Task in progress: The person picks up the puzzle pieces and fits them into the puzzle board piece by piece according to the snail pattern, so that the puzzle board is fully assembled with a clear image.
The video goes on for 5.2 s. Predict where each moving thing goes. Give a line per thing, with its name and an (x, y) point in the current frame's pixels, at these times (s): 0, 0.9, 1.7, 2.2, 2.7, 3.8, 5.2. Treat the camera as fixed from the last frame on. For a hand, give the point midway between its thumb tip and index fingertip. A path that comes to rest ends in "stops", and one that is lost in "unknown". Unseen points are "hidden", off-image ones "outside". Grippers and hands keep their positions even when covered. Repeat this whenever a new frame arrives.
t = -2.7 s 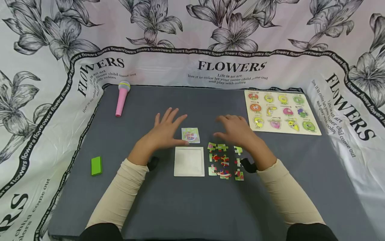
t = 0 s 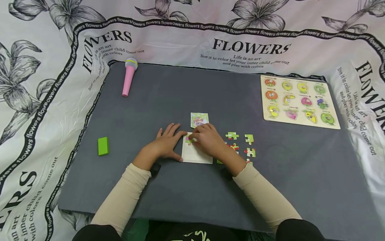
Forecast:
green edge puzzle piece: (232, 135) (232, 136) (204, 139) (197, 139) stops
green corner puzzle piece: (249, 139) (249, 139) (249, 139) (249, 139) (249, 139) (250, 139) (208, 140)
right hand: (194, 140) (235, 137) (208, 140) (201, 141) (205, 140) (251, 139) (211, 142)

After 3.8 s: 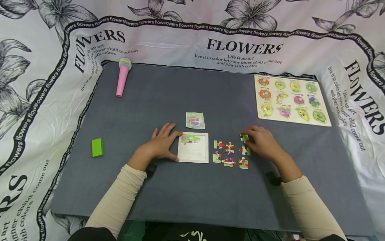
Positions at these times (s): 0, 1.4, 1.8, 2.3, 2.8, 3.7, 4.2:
green corner puzzle piece: (244, 138) (203, 140) (201, 140) (201, 140) (201, 140) (201, 140) hidden
green and red edge puzzle piece: (219, 145) hidden hidden hidden (219, 144) (218, 143) (201, 142)
right hand: (245, 138) (206, 142) (205, 141) (212, 139) (221, 146) (220, 144) (203, 143)

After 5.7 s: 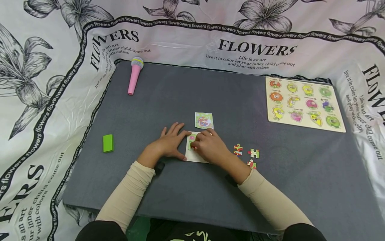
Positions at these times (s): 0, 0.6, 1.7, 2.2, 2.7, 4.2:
red patterned interior puzzle piece: (238, 150) (238, 150) (238, 150) (238, 150) (239, 149) (202, 147)
right hand: (197, 147) (197, 146) (196, 146) (200, 146) (239, 149) (206, 148)

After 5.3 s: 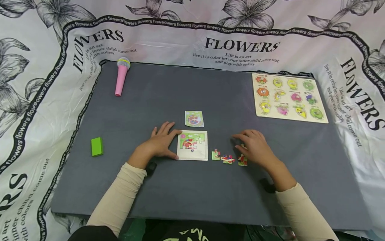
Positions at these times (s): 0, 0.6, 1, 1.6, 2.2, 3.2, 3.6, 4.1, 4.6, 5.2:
green, white and red edge puzzle piece: (243, 147) (244, 147) (243, 146) (208, 144) (199, 144) stops
green and pink corner puzzle piece: (216, 155) (216, 155) (216, 155) (216, 155) hidden (216, 155) (216, 155) (203, 150) (184, 151) (184, 151)
right hand: (236, 143) (245, 147) (244, 147) (211, 146) (202, 146) (219, 155) (219, 154) (208, 150) (189, 152) (187, 153)

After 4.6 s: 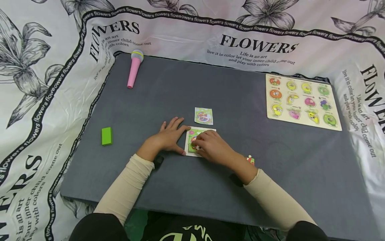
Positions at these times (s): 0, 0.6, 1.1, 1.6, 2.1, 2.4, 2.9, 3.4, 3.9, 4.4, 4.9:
red and white striped puzzle piece: hidden hidden hidden (235, 158) (234, 159) (228, 154) (205, 150) (200, 150) stops
right hand: (198, 149) (196, 150) (209, 148) (237, 157) (237, 159) (231, 154) (209, 151) (203, 151) (204, 152) (204, 151) (223, 151)

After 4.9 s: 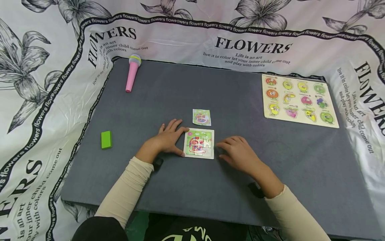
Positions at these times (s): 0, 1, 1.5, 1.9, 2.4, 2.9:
green and red corner puzzle piece: (248, 159) (247, 157) (241, 154) (212, 150) (207, 151) (207, 151)
right hand: (221, 151) (245, 157) (242, 155) (215, 153) (211, 153) (211, 153)

